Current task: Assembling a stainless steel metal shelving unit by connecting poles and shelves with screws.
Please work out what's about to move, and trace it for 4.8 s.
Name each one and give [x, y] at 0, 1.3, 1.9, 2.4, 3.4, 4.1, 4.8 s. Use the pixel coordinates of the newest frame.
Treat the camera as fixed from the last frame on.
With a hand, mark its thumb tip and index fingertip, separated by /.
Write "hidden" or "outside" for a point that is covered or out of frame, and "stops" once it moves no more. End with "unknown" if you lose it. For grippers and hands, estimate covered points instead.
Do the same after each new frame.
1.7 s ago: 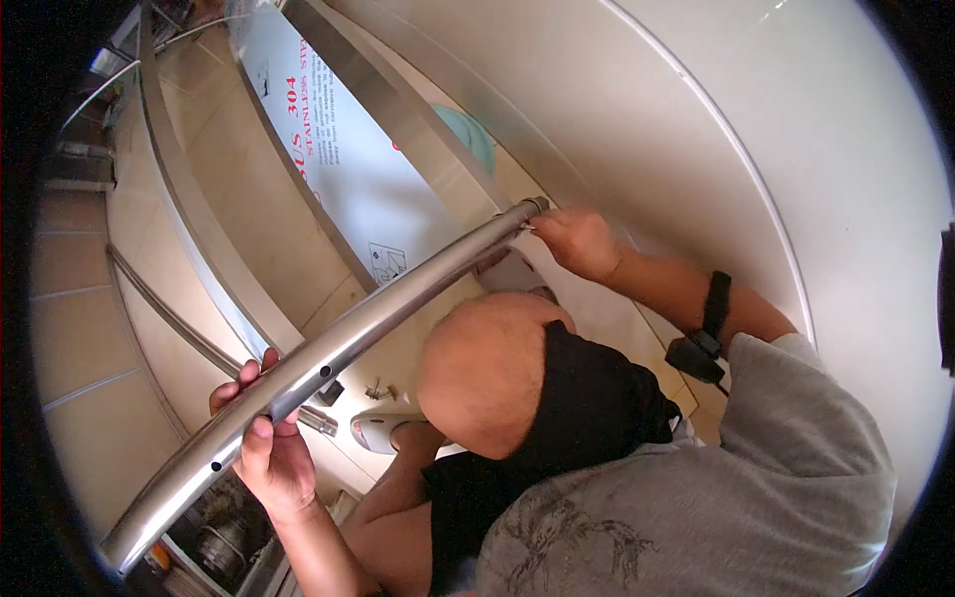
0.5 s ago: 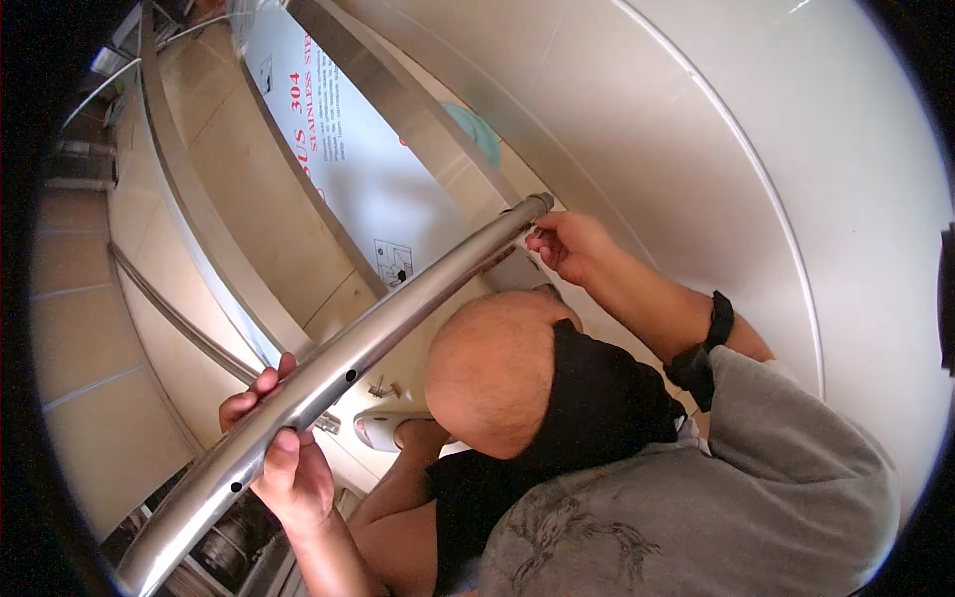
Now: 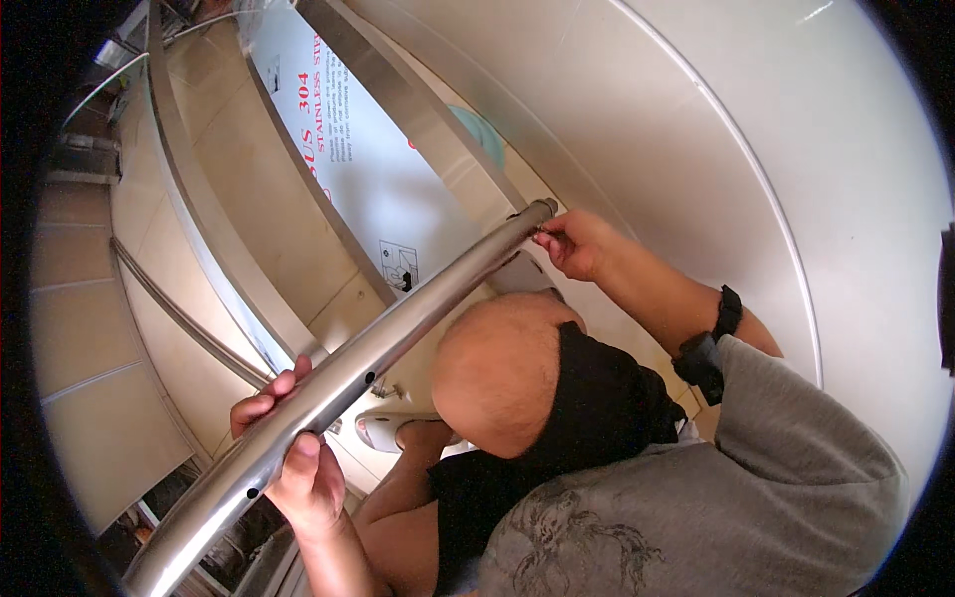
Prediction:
long stainless steel pole with holes: hidden [324, 379] [325, 376] [280, 405] [257, 398] [298, 366] [297, 368]
small metal hex key: [540, 231] [549, 249] [543, 241] [545, 236] [528, 220] stops

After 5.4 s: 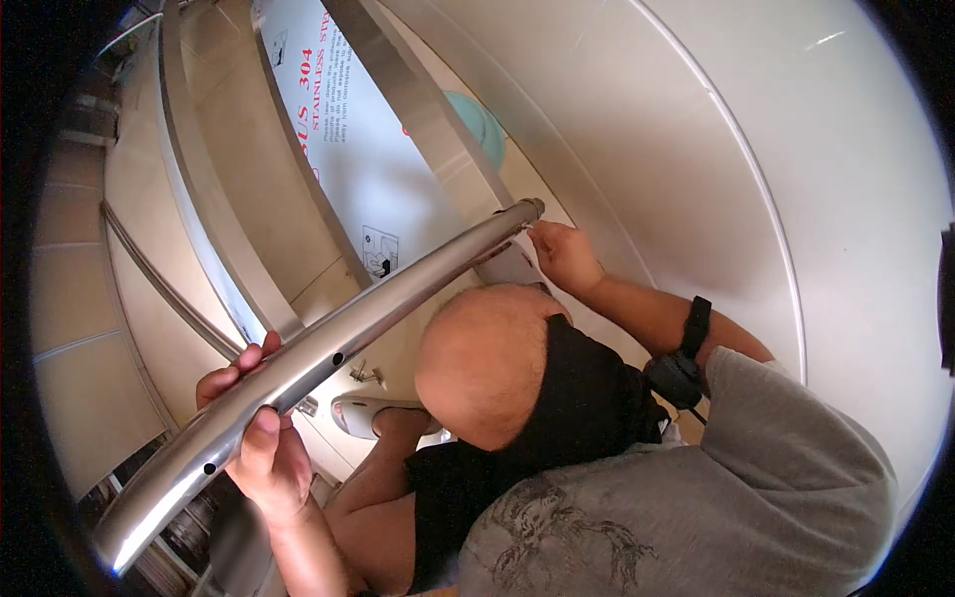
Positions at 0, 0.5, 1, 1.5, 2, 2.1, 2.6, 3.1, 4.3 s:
small metal hex key: [530, 227] [531, 232] [538, 227] [590, 276] [568, 247] [558, 231] [551, 244] [549, 239] [558, 241]
right hand: [537, 238]/[536, 232] [532, 239]/[531, 235] [533, 229]/[537, 217] [567, 289]/[557, 250] [561, 254]/[553, 242] [556, 243]/[547, 238] [545, 246]/[543, 245] [546, 240]/[542, 240] [544, 226]/[532, 243]

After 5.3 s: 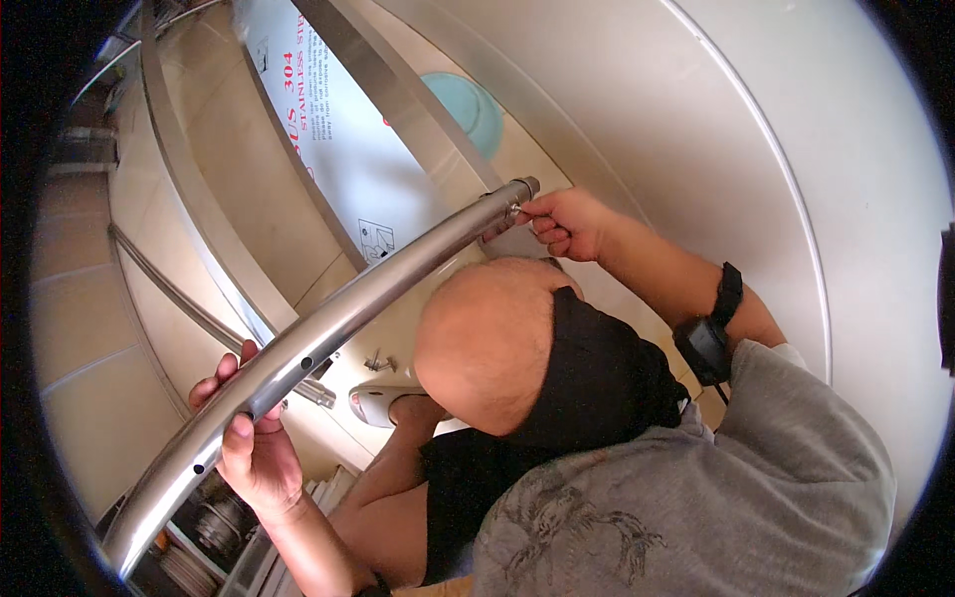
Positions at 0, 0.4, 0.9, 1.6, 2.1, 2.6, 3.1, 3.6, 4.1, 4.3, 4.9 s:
long stainless steel pole with holes: [273, 373] [271, 374] [272, 376] [268, 381] [288, 394] [282, 402] [265, 417] [224, 483] [212, 435] [207, 431] [243, 401]
small metal hex key: [522, 213] [516, 209] [524, 215] [509, 234] stops
left hand: [238, 423]/[211, 374] [236, 426]/[208, 374] [238, 427]/[209, 375] [233, 436]/[209, 387] [217, 462]/[192, 419] [208, 458]/[193, 413] [199, 469]/[187, 427] [248, 489]/[237, 459] [227, 430]/[229, 419] [221, 423]/[225, 412] [274, 428]/[261, 405]
right hand: [524, 208]/[524, 223] [530, 219]/[537, 216] [518, 202]/[515, 218] [489, 184]/[480, 190] [460, 227]/[445, 232] [469, 238]/[448, 243] [471, 235]/[454, 235] [516, 233]/[508, 234] [519, 249]/[513, 252] [519, 246]/[512, 249] [559, 208]/[552, 210]

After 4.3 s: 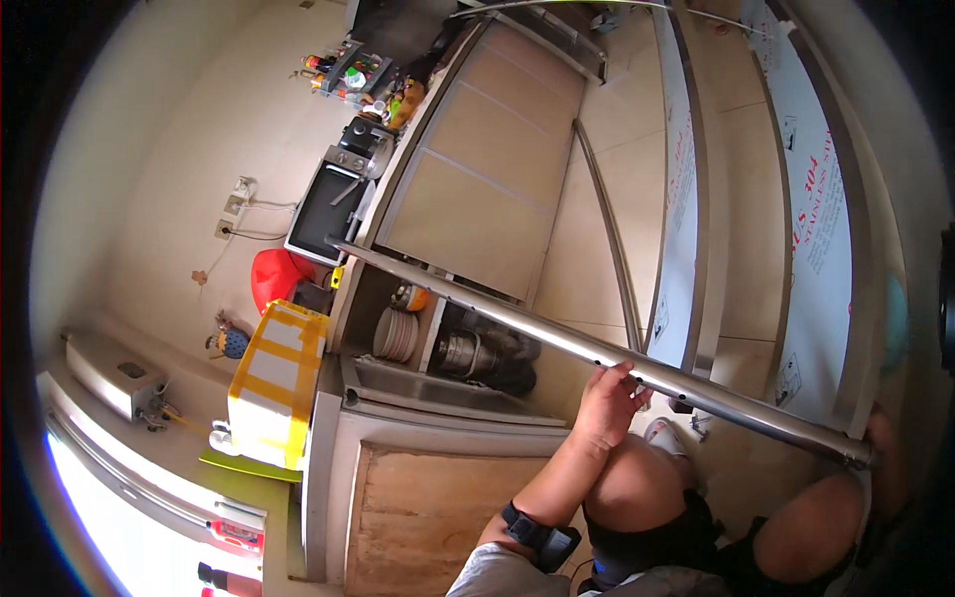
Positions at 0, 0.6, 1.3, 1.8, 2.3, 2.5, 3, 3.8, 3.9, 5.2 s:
long stainless steel pole with holes: [607, 355] [660, 381] [716, 425] [705, 414] [703, 394] [697, 395] [698, 383] [679, 362] [679, 361] [605, 297]
small metal hex key: [839, 465] [839, 465] [839, 465] [839, 465] [839, 465] [839, 465] [835, 481] [818, 467] [819, 466] hidden
left hand: [623, 365]/[630, 362] [658, 413]/[663, 393] [685, 405]/[686, 386] [678, 406]/[678, 380] [673, 377]/[668, 360] [661, 374]/[661, 359] [821, 500]/[829, 454] [815, 470]/[819, 477] [815, 470]/[819, 477] [646, 340]/[667, 316]
right hand: [829, 467]/[825, 464] [866, 474]/[863, 469] [860, 442]/[856, 441] [895, 472]/[896, 463] [844, 470]/[854, 431] [839, 472]/[843, 438] [841, 486]/[848, 462] [827, 484]/[835, 458] [828, 486]/[836, 459] [852, 463]/[868, 429]

